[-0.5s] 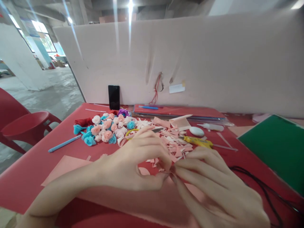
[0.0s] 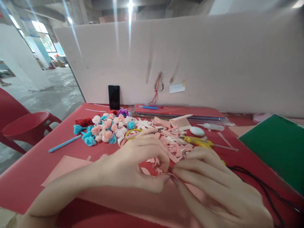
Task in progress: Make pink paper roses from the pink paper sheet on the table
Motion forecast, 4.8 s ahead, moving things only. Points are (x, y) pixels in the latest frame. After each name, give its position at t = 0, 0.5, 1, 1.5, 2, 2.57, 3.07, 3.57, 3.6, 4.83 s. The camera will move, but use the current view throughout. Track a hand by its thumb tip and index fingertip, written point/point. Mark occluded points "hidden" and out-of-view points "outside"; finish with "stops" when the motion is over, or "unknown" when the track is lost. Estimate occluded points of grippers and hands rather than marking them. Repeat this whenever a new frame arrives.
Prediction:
small pink paper rose: (170, 174) (171, 172) (171, 170) (166, 172) (167, 168) (181, 163) (181, 155) (175, 166) (174, 166) (168, 173)
left hand: (166, 174)/(161, 174) (166, 173)/(161, 174) (170, 173)/(168, 163) (164, 170)/(172, 175) (168, 169)/(174, 162) (157, 137)/(152, 149) (157, 137)/(144, 149) (176, 178)/(180, 169) (176, 177)/(180, 169) (175, 175)/(188, 176)
right hand: (178, 170)/(176, 180) (178, 172)/(167, 173) (179, 168)/(175, 171) (170, 169)/(170, 182) (180, 164)/(177, 176) (182, 160)/(185, 170) (178, 156)/(184, 162) (177, 166)/(184, 179) (177, 168)/(184, 181) (176, 173)/(181, 192)

